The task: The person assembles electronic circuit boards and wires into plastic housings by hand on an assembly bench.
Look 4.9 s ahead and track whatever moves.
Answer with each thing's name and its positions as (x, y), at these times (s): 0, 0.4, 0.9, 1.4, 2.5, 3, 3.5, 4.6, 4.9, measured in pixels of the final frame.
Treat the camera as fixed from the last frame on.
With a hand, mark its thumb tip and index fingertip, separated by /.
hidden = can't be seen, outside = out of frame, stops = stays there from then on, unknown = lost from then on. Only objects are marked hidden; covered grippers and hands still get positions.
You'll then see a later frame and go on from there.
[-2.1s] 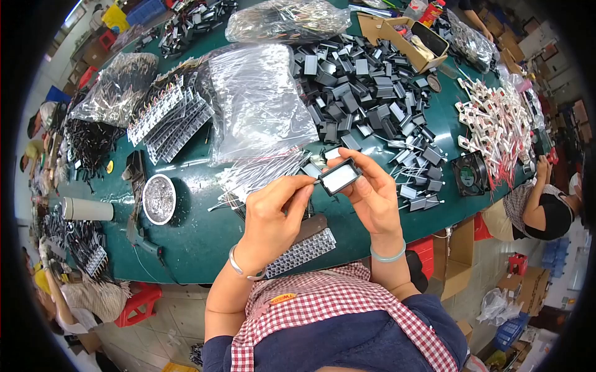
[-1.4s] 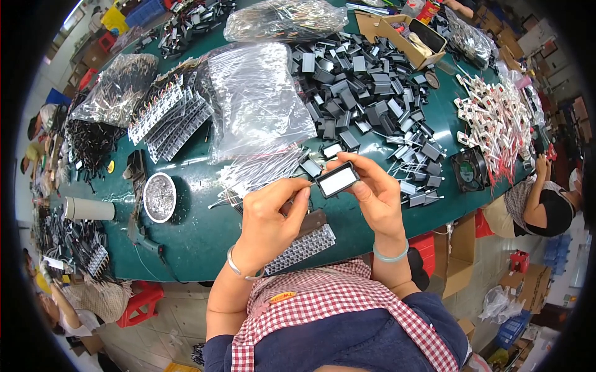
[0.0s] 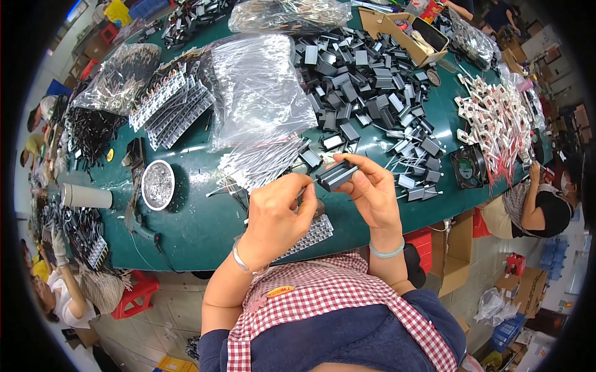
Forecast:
black plastic housing: (337, 176) (336, 189) (312, 174) (377, 177) hidden hidden hidden hidden hidden
thin white wire: (314, 180) (314, 194) (316, 170) (383, 169) hidden hidden hidden hidden hidden
thin white wire: hidden hidden hidden hidden hidden (311, 170) (308, 165) (290, 168) (302, 161)
left hand: (310, 187)/(309, 186) (310, 194)/(311, 195) (306, 189)/(301, 185) (320, 192)/(312, 182) (263, 154)/(262, 158) (303, 176)/(304, 171) (302, 173)/(302, 168) (289, 170)/(285, 166) (295, 175)/(289, 171)
right hand: (355, 172)/(338, 156) (350, 195)/(340, 164) (325, 187)/(328, 172) (436, 163)/(430, 170) (323, 168)/(320, 145) (321, 175)/(321, 138) (325, 150)/(317, 134) (301, 175)/(310, 134) (305, 177)/(308, 170)

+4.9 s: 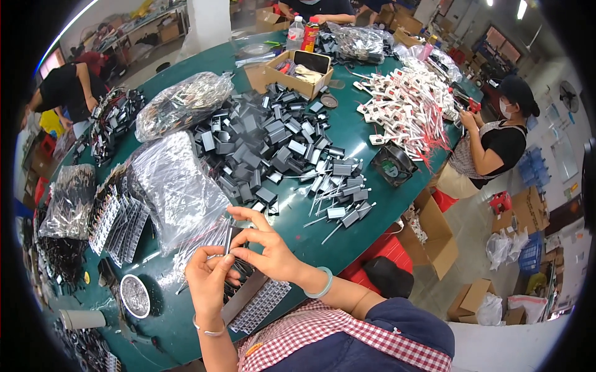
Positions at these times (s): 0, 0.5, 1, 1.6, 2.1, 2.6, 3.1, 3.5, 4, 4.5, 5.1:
black plastic housing: (230, 240) (341, 195) hidden hidden hidden hidden hidden hidden hidden hidden hidden
black plastic housing: (266, 195) (266, 195) (266, 195) (259, 191) (245, 210) (245, 217) (243, 228) (244, 232) (257, 221) hidden hidden
thin white wire: (228, 240) (329, 192) hidden hidden hidden hidden hidden hidden hidden hidden hidden
thin white wire: hidden hidden hidden (216, 233) (226, 229) (230, 234) (233, 240) (242, 233) (269, 212) hidden hidden
left hand: (228, 254)/(223, 251) (221, 242)/(216, 237) (230, 245)/(226, 242) (217, 238)/(214, 240) (221, 243)/(221, 229) (229, 244)/(228, 238) (230, 247)/(235, 242) (245, 242)/(243, 241) (240, 244)/(232, 237) (225, 241)/(220, 241) (215, 237)/(211, 236)
right hand: (235, 253)/(235, 246) (362, 175)/(362, 172) (297, 202)/(298, 193) (265, 202)/(258, 184) (254, 213)/(240, 194) (252, 222)/(238, 199) (247, 241)/(235, 206) (247, 237)/(245, 225) (298, 190)/(300, 189) (326, 193)/(325, 185) (277, 194)/(276, 180)

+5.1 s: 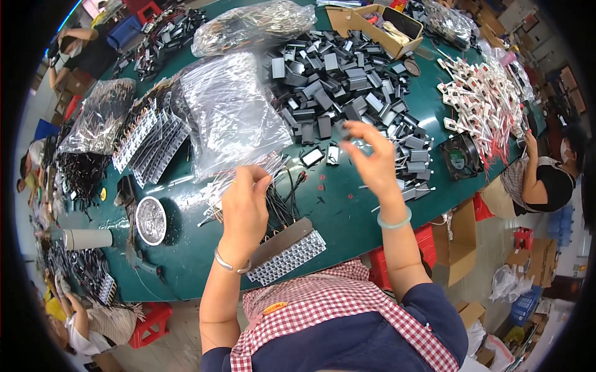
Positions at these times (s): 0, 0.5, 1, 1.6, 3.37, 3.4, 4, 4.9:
black plastic housing: (341, 131) (307, 182) (312, 184) (305, 196) hidden hidden hidden hidden
black plastic housing: hidden hidden hidden hidden (399, 107) (399, 107) (381, 122) (326, 186)
thin white wire: (264, 177) (294, 186) (293, 188) (295, 195) hidden hidden hidden hidden
thin white wire: hidden hidden hidden hidden (267, 172) (268, 172) (308, 177) (306, 185)
left hand: (265, 177)/(261, 176) (283, 194)/(285, 185) (288, 199)/(289, 191) (290, 200)/(283, 197) (262, 183)/(257, 180) (261, 184)/(257, 181) (300, 184)/(304, 175) (299, 194)/(301, 182)
right hand: (344, 146)/(349, 132) (310, 193)/(304, 168) (318, 187)/(303, 176) (314, 202)/(301, 185) (398, 108)/(403, 108) (404, 101)/(408, 100) (385, 122)/(381, 113) (338, 187)/(331, 166)

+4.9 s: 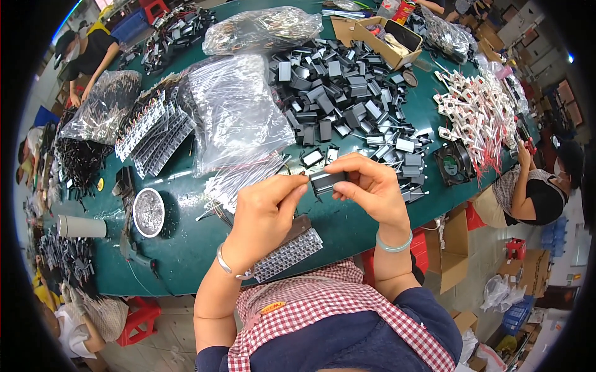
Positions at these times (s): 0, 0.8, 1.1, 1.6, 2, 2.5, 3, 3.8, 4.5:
black plastic housing: (327, 182) (317, 177) (354, 169) hidden hidden hidden hidden hidden hidden
black plastic housing: hidden hidden hidden hidden hidden (390, 101) (327, 163) (319, 176) (309, 191)
thin white wire: (309, 179) (328, 170) (368, 160) (386, 146) hidden hidden hidden hidden hidden
thin white wire: hidden hidden hidden hidden (282, 161) (305, 157) (311, 156) (304, 177) (299, 190)
left hand: (302, 187)/(305, 176) (305, 187)/(302, 185) (315, 182)/(313, 181) (267, 181)/(264, 179) (271, 173)/(268, 170) (292, 173)/(299, 159) (299, 168)/(308, 154) (299, 187)/(298, 184) (293, 198)/(291, 198)
right hand: (339, 183)/(333, 162) (357, 158)/(356, 158) (414, 149)/(410, 150) (393, 155)/(397, 153) (406, 108)/(409, 110) (387, 107)/(393, 92) (331, 178)/(323, 149) (331, 183)/(313, 168) (325, 199)/(303, 182)

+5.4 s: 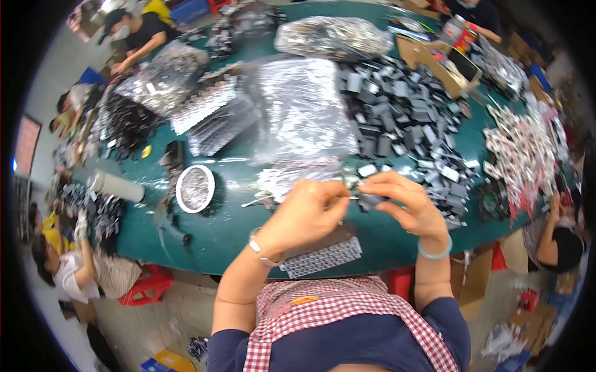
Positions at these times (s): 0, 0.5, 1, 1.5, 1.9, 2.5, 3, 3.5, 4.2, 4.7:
black plastic housing: (370, 198) (375, 201) (366, 210) (365, 218) (424, 182) hidden hidden hidden hidden hidden
black plastic housing: hidden hidden hidden hidden hidden hidden (454, 140) (406, 165) (369, 195) (363, 179)
thin white wire: (354, 197) (361, 199) (353, 205) (359, 213) (450, 182) (443, 176) hidden hidden hidden hidden
thin white wire: hidden hidden hidden hidden hidden hidden hidden (309, 173) (319, 173) (292, 175)
left hand: (348, 202)/(348, 199) (356, 201)/(348, 206) (355, 213)/(349, 213) (355, 217)/(350, 220) (360, 201)/(357, 199) (326, 187)/(323, 185) (313, 162)/(311, 164) (309, 175)/(309, 169) (309, 187)/(299, 187) (305, 194)/(287, 179)
right hand: (383, 210)/(369, 191) (388, 205)/(371, 191) (373, 219)/(364, 201) (369, 214)/(370, 207) (470, 190)/(472, 188) (447, 181)/(450, 181) (450, 147)/(457, 141) (406, 178)/(411, 157) (371, 206)/(368, 182) (366, 185)/(360, 166)

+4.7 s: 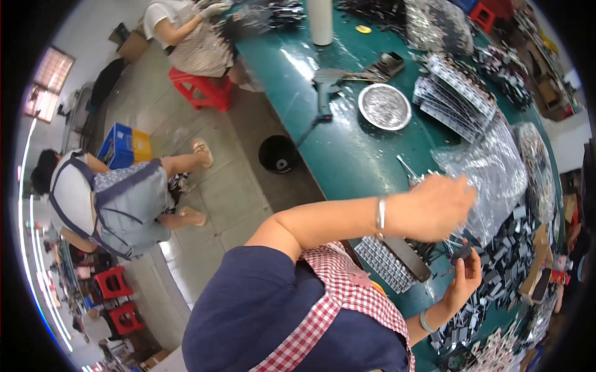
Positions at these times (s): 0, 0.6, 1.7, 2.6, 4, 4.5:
black plastic housing: (461, 254) (453, 244) (437, 249) (462, 289) (440, 279) (485, 329)
thin white wire: (466, 206) (441, 219) (436, 223) (473, 283) (444, 275) (485, 334)
left hand: (455, 225)/(459, 203) (444, 222)/(441, 219) (441, 217)/(444, 216) (467, 279)/(472, 279) (441, 271)/(438, 268) (437, 250)/(445, 247)
right hand: (458, 260)/(469, 246) (447, 255)/(462, 235) (426, 261)/(442, 241) (450, 295)/(474, 288) (444, 279)/(451, 277) (473, 348)/(476, 349)

